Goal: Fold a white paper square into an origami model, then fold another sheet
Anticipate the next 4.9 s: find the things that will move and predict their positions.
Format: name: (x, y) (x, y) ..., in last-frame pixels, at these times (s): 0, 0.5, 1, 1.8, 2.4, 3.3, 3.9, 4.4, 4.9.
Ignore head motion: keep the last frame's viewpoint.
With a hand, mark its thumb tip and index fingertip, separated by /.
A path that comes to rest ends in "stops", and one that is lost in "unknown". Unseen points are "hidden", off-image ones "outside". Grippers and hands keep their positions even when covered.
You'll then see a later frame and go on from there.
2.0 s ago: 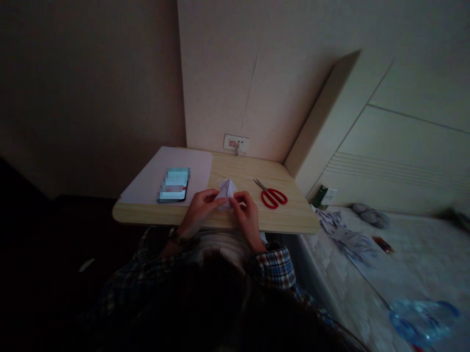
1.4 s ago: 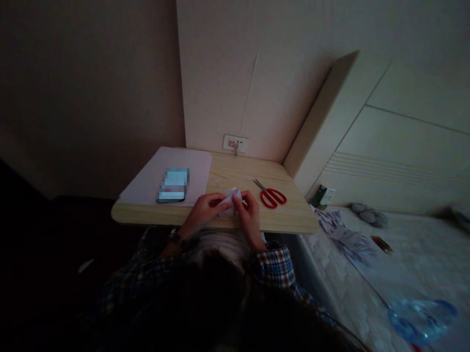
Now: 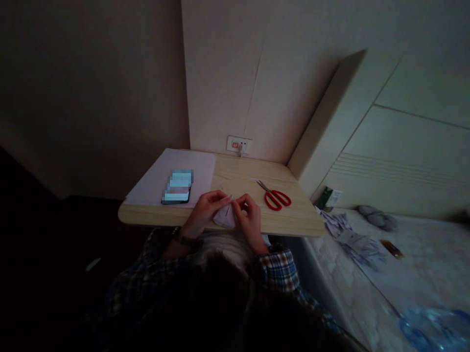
folded white origami paper: (225, 213) (222, 212) (229, 201) (228, 192) (228, 192) (226, 193) (229, 193) (235, 191) (234, 191)
left hand: (234, 200)/(228, 202) (231, 196)/(226, 198) (233, 199)/(226, 199) (228, 198)/(223, 192) (230, 200)/(224, 192) stops
right hand: (233, 200)/(235, 209) (230, 202)/(231, 208) (233, 199)/(234, 207) (228, 203)/(231, 211) (229, 203)/(231, 211) (226, 206)/(226, 215) (229, 203)/(230, 215) (234, 202)/(233, 211) (233, 202)/(234, 213)

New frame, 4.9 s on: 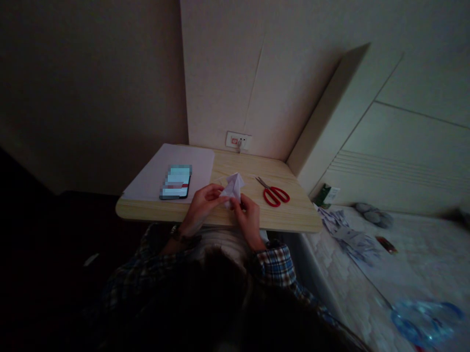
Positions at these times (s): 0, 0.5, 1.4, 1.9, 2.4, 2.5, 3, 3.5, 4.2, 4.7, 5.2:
folded white origami paper: (233, 187) (231, 186) (235, 185) (236, 184) (237, 184) (238, 184) (239, 183) (240, 183) (221, 198) (222, 205) (225, 205)
left hand: (231, 198)/(224, 191) (229, 195)/(223, 188) (230, 194)/(225, 195) (232, 197)/(227, 194) (234, 204)/(230, 198) (234, 203)/(230, 197) (231, 199)/(230, 200) (230, 198)/(227, 199) (224, 190)/(223, 188) (230, 194)/(226, 196) (231, 196)/(228, 197)
right hand: (232, 198)/(233, 209) (232, 197)/(234, 208) (237, 196)/(239, 206) (234, 197)/(235, 204) (236, 196)/(233, 203) (236, 196)/(232, 203) (238, 195)/(234, 204) (238, 195)/(235, 206) (244, 190)/(239, 212) (232, 197)/(235, 207) (233, 196)/(235, 209)

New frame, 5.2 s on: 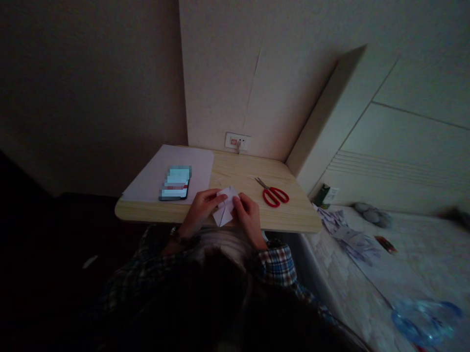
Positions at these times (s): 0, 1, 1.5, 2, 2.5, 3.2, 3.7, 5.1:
folded white origami paper: (225, 206) (223, 199) (223, 195) (218, 190) (218, 190) (219, 191) (223, 195) (222, 195)
left hand: (231, 197)/(228, 198) (228, 195)/(223, 192) (230, 196)/(225, 192) (225, 191)/(221, 188) (223, 190)/(221, 189) (228, 194)/(223, 192) (230, 197)/(225, 196) (230, 198)/(223, 197)
right hand: (233, 197)/(235, 210) (233, 199)/(235, 198) (234, 198)/(233, 206) (238, 201)/(237, 192) (236, 202)/(233, 196) (235, 203)/(231, 201) (237, 199)/(237, 201) (234, 197)/(236, 200)

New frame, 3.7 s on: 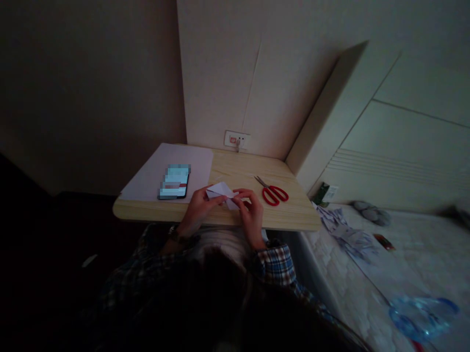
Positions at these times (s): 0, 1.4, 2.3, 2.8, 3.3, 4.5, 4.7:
right hand: (236, 198)/(236, 199) (233, 196)/(235, 199) (237, 194)/(236, 201) (228, 199)/(232, 199) (235, 196)/(236, 202) (242, 193)/(242, 189) (239, 196)/(240, 190)

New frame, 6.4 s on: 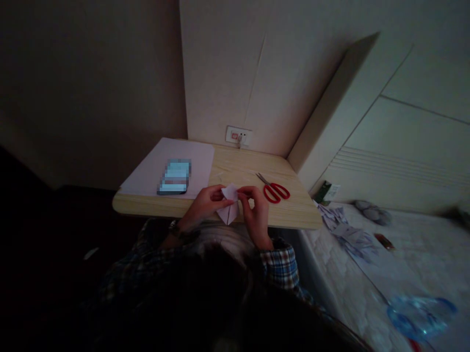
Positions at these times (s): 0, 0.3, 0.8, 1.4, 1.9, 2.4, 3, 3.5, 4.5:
right hand: (241, 194)/(238, 193) (240, 194)/(237, 194) (239, 195)/(239, 196) (238, 196)/(240, 191) (240, 196)/(241, 195) (242, 196)/(242, 197) stops

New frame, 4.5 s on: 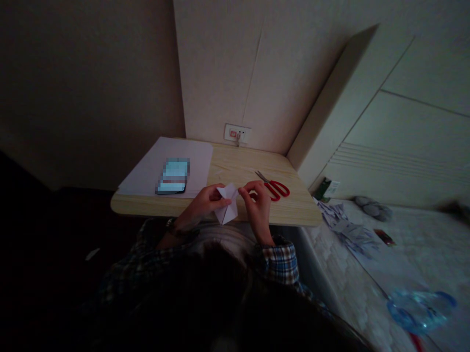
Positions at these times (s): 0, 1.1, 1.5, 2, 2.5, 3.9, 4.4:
folded white origami paper: (228, 202) (228, 202) (227, 201) (226, 204) (228, 202) (219, 186) (220, 187)
left hand: (235, 203)/(229, 192) (235, 202)/(229, 194) (235, 199)/(229, 195) (238, 202)/(230, 199) (235, 201)/(230, 195) (224, 183)/(221, 180) (229, 187)/(224, 183)
right hand: (241, 188)/(244, 194) (234, 192)/(237, 198) (237, 190)/(240, 199) (234, 193)/(237, 202) (237, 190)/(241, 200) (231, 202)/(226, 194) (235, 200)/(230, 197)

